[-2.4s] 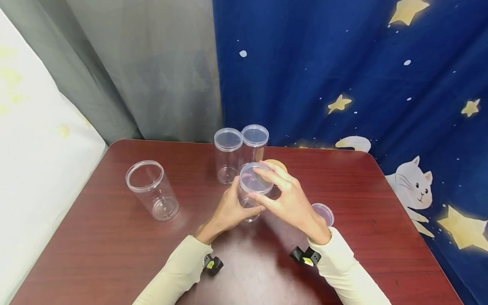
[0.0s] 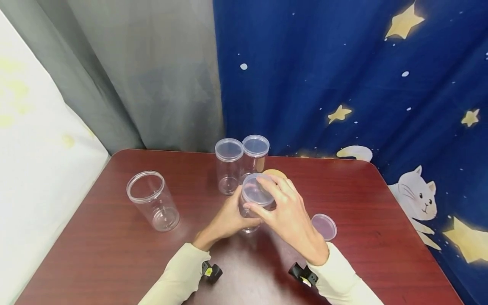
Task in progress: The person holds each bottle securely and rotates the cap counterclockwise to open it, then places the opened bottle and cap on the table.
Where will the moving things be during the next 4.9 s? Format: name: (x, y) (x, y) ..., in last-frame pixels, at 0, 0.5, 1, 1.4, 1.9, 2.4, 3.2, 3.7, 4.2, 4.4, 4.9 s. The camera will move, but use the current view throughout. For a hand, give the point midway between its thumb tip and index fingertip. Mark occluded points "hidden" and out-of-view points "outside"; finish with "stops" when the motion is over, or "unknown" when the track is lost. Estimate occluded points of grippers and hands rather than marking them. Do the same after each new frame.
right hand: (245, 192) (247, 193) (247, 195) (248, 196) (250, 198) (250, 199) (251, 192) (247, 198) (250, 198) stops

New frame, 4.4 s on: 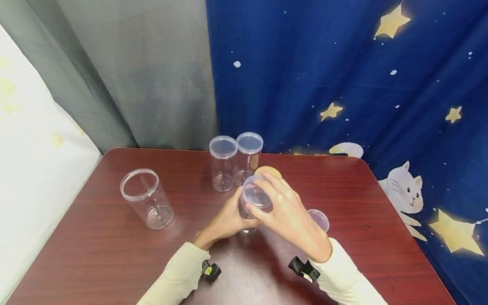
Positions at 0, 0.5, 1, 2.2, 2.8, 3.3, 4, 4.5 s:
clear plastic jar: (252, 209) (252, 210) (253, 211) (252, 207) (250, 209) (242, 197) (215, 185) (204, 181)
translucent round lid: (258, 191) (258, 192) (258, 193) (258, 190) (257, 193) (261, 189) (279, 190) (297, 188)
left hand: (253, 204) (254, 203) (254, 204) (253, 203) (251, 205) (242, 197) (214, 183) (201, 179)
right hand: (246, 194) (245, 196) (246, 199) (243, 194) (244, 195) (250, 188) (268, 187) (288, 187)

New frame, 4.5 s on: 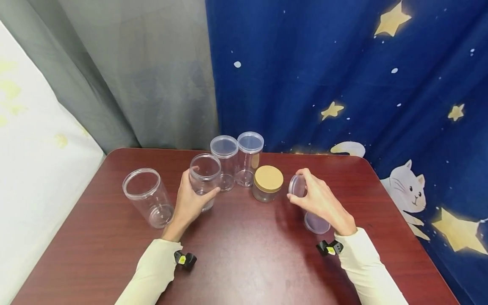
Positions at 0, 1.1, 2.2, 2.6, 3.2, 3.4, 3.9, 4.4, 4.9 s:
clear plastic jar: (205, 180) (190, 174) (180, 170) stops
translucent round lid: (297, 187) (298, 192) (298, 198) stops
left hand: (202, 178) (187, 171) (176, 168) (173, 164) (170, 155) (167, 150) (182, 152) (212, 168) (216, 168)
right hand: (289, 186) (293, 194) (297, 198) stops

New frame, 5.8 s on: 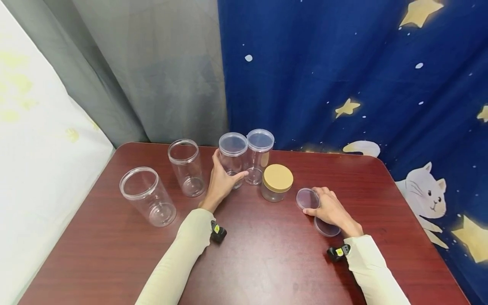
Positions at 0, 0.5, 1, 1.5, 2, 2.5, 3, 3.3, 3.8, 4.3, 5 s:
clear plastic jar: (233, 163) (230, 164) (230, 172) (237, 177) (246, 187) (252, 190) stops
translucent round lid: (233, 143) (230, 144) (230, 154) (242, 165) (254, 178) (263, 184) stops
left hand: (228, 159) (227, 161) (226, 170) (232, 180) (239, 189) (245, 194) stops
right hand: (305, 200) (305, 201) (304, 201) (304, 197) (296, 174) (253, 179) (251, 183) stops

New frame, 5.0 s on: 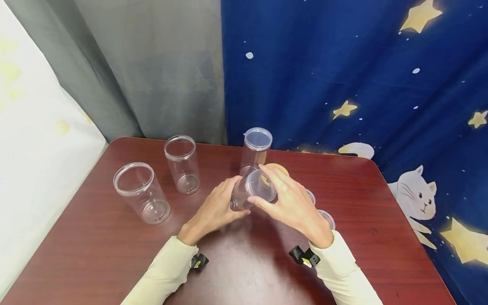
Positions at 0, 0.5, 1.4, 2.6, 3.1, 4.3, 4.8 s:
right hand: (249, 183) (251, 186) (255, 185) (254, 186) (254, 189) (252, 188) (255, 195)

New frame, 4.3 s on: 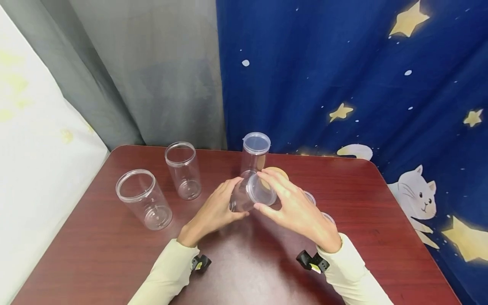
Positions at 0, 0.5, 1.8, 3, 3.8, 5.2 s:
right hand: (251, 191) (254, 198) (253, 196) (252, 202) (251, 194) (254, 197)

